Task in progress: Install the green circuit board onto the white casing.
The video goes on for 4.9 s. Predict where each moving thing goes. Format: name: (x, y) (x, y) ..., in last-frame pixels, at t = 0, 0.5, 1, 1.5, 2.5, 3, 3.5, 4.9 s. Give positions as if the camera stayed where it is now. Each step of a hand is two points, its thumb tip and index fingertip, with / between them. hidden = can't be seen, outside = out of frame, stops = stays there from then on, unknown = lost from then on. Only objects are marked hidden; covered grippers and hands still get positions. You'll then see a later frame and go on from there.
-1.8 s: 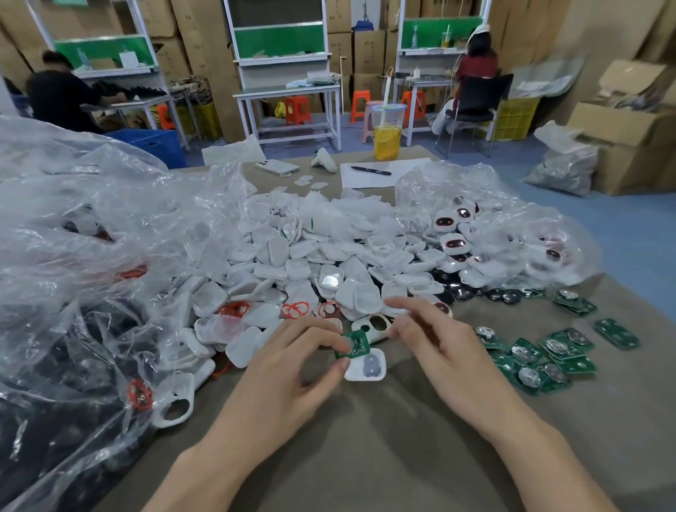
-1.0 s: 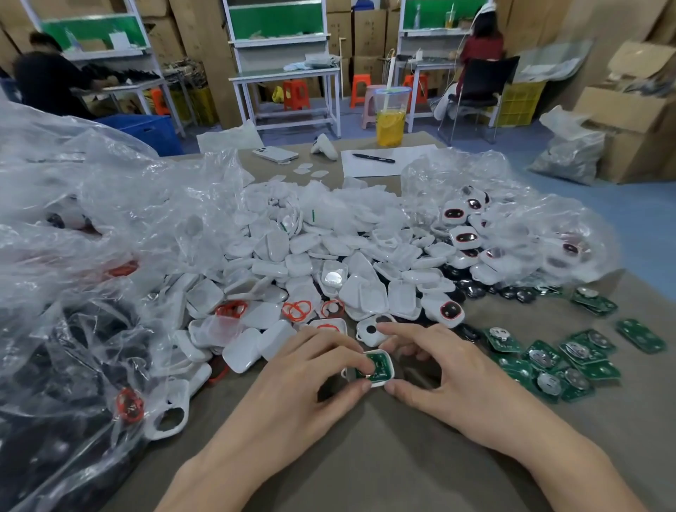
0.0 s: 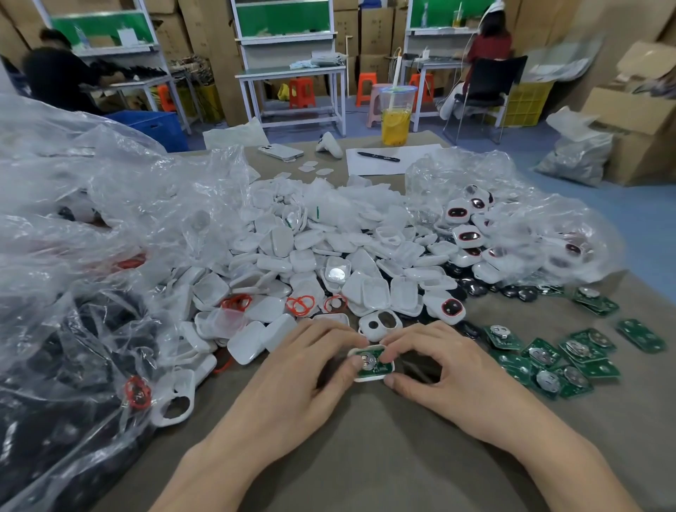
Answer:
left hand: (360, 358)/(370, 349) (337, 362)/(367, 366) (342, 376)/(372, 375) (354, 380)/(387, 369) (341, 333)/(357, 334) unknown
right hand: (385, 384)/(380, 369) (385, 384)/(371, 363) (385, 384)/(379, 370) (386, 384)/(386, 371) (389, 382)/(374, 338) (390, 380)/(374, 338) (390, 379)/(379, 345) (495, 331)/(518, 308)

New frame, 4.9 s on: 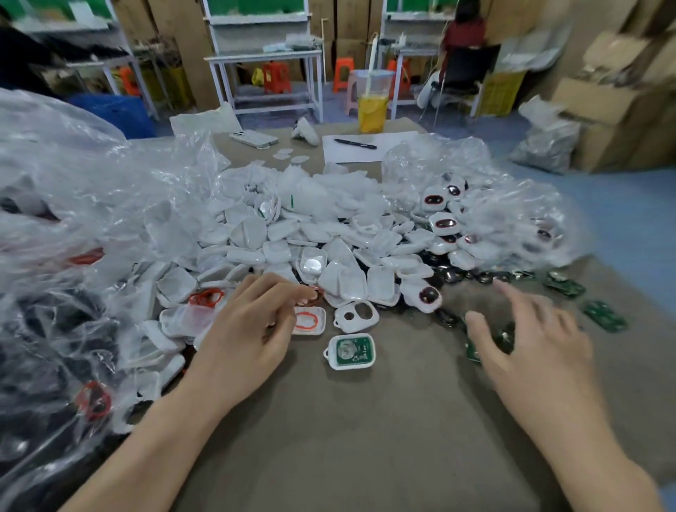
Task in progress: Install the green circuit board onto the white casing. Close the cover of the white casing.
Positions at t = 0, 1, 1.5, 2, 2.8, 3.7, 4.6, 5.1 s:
green circuit board: (506, 336) (469, 268) (482, 279) stops
plain white plastic cover: hidden hidden hidden hidden (300, 271) (296, 281) (300, 278) (309, 281)
left hand: (287, 304)/(312, 297) (277, 302)/(304, 301) (278, 301)/(305, 300) (283, 303)/(307, 303) (297, 282)/(289, 276) (281, 267)/(285, 277) (288, 268)/(298, 276) (300, 299)/(300, 288)
right hand: (472, 317)/(494, 294) (473, 276)/(472, 291) (484, 279)/(491, 274) (359, 261)/(361, 240) (302, 273)/(294, 259) (302, 275)/(287, 268) (315, 262)/(297, 234) (345, 238)/(321, 216)

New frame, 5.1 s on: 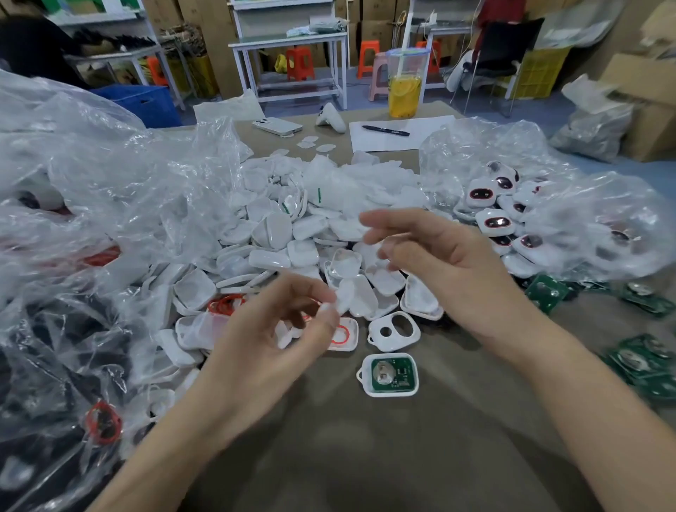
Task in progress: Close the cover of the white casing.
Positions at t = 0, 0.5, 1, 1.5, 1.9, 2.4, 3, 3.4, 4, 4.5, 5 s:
white casing with red-rimmed black button: (389, 375) (389, 375) (396, 382) (396, 382) (397, 382) (400, 382) (401, 380) (405, 381) (399, 381) (395, 380) (401, 381)
plain white plastic cover: (342, 297) (380, 360) (390, 370) (394, 371) (395, 372) (396, 370) (400, 371) (403, 373) (400, 373) (397, 373) (402, 375)
left hand: (332, 318)/(332, 304) (380, 378)/(384, 359) (389, 388)/(392, 372) (390, 394)/(407, 377) (391, 392)/(404, 380) (389, 387)/(401, 376) (396, 387)/(398, 375) (398, 387)/(399, 380) (406, 393)/(409, 391) (412, 395)/(413, 394) (394, 388)/(421, 379)
right hand: (386, 246)/(359, 220) (426, 378)/(403, 315) (408, 415)/(393, 339) (403, 404)/(386, 346) (407, 396)/(378, 346) (402, 394)/(373, 337) (406, 396)/(371, 307) (407, 394)/(371, 308) (409, 392)/(376, 314) (409, 385)/(379, 316) (396, 393)/(371, 355)

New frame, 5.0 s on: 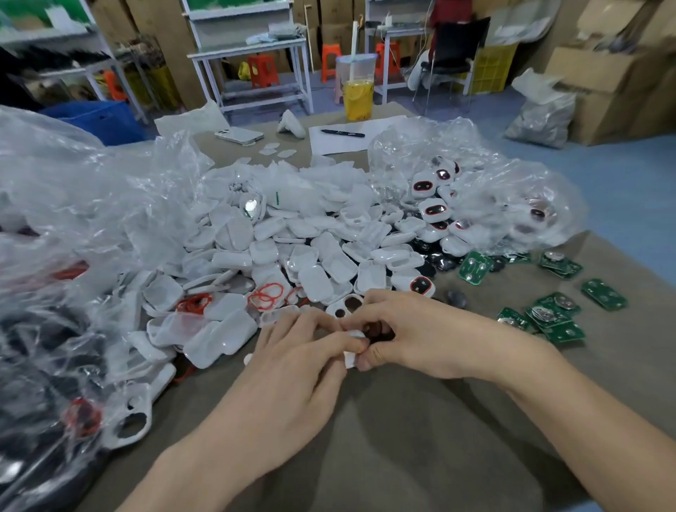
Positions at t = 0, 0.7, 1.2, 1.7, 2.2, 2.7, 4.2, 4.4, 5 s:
white casing with red-rimmed black button: (354, 353) (346, 357) (321, 298) (321, 289) (316, 285) (310, 287) (318, 285) (311, 288) (317, 287)
plain white plastic cover: (353, 346) (345, 351) (320, 294) (319, 285) (314, 279) (309, 280) hidden hidden hidden
left hand: (340, 355)/(369, 348) (340, 352)/(330, 351) (313, 283)/(332, 284) (312, 284)/(323, 275) (309, 285)/(317, 284) (305, 282)/(311, 283) (310, 278)/(327, 275) (309, 278)/(317, 284) (311, 281)/(322, 282)
right hand: (350, 363)/(328, 334) (354, 364)/(342, 336) (325, 299)/(311, 280) (324, 289)/(321, 269) (317, 281)/(324, 271) (311, 283)/(314, 267) (326, 269)/(314, 250) (320, 280)/(309, 262) (324, 280)/(312, 265)

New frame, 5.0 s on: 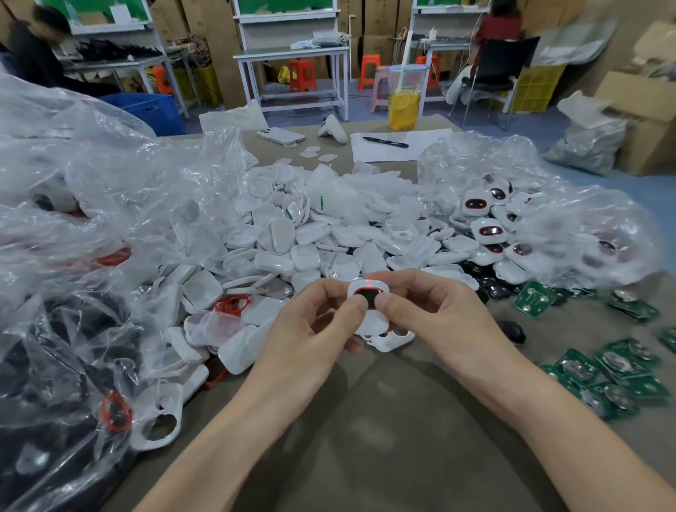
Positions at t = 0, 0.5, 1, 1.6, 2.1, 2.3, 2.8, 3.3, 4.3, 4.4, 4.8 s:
white casing with red-rimmed black button: (369, 304) (365, 301) (368, 302) (360, 307) (363, 312) (363, 300) (362, 304) (409, 247) (489, 230) stops
plain white plastic cover: hidden hidden (367, 295) (359, 302) (362, 310) (363, 297) (362, 300) hidden hidden hidden hidden
left hand: (362, 297)/(374, 300) (372, 304)/(376, 288) (359, 318)/(384, 299) (367, 296)/(378, 277) (344, 283)/(378, 292) (348, 282)/(378, 280) (353, 289)/(387, 283) (424, 267)/(418, 221) (345, 298)/(328, 276) (341, 293)/(327, 278) (341, 295)/(337, 285)
right hand: (378, 297)/(364, 280) (380, 290)/(364, 271) (376, 292)/(359, 275) (365, 313)/(365, 296) (372, 293)/(372, 299) (365, 294)/(370, 282) (363, 301)/(367, 289) (468, 247)/(466, 214) (396, 290)/(405, 254) (394, 291)/(402, 262) (387, 273)/(372, 249)

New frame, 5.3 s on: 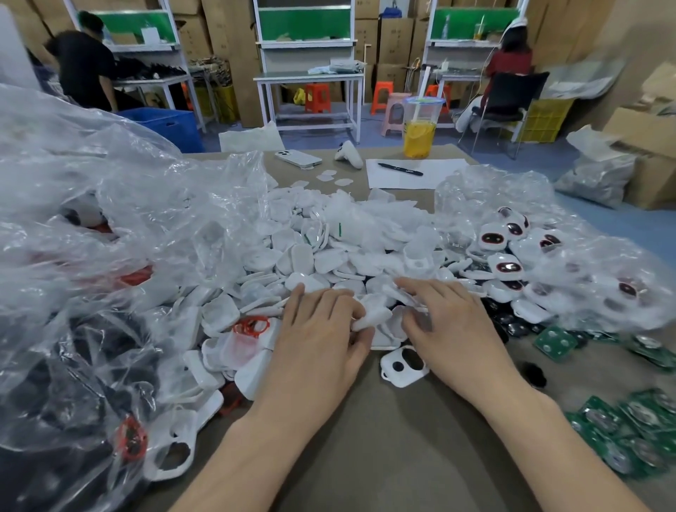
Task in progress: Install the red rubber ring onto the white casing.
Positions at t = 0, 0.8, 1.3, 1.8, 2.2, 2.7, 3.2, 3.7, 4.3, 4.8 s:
white casing with two holes: hidden hidden (437, 278) (456, 269) (429, 244) (413, 259) (390, 300) (384, 307) (386, 312) (385, 322)
left hand: (365, 331)/(354, 320) (319, 300)/(304, 265) (320, 302)/(306, 267) (316, 307)/(328, 277) (353, 337)/(343, 339) (346, 280)/(354, 295) (341, 286)/(355, 285) (353, 294)/(363, 289) (362, 294)/(376, 290) (362, 298)/(378, 287)
right hand: (406, 312)/(396, 282) (443, 291)/(442, 267) (420, 274)/(423, 271) (437, 259)/(438, 261) (453, 240)/(441, 247) (431, 251)/(418, 236) (382, 275)/(366, 283) (363, 293)/(352, 291) (361, 305)/(356, 310) (364, 295)/(358, 315)

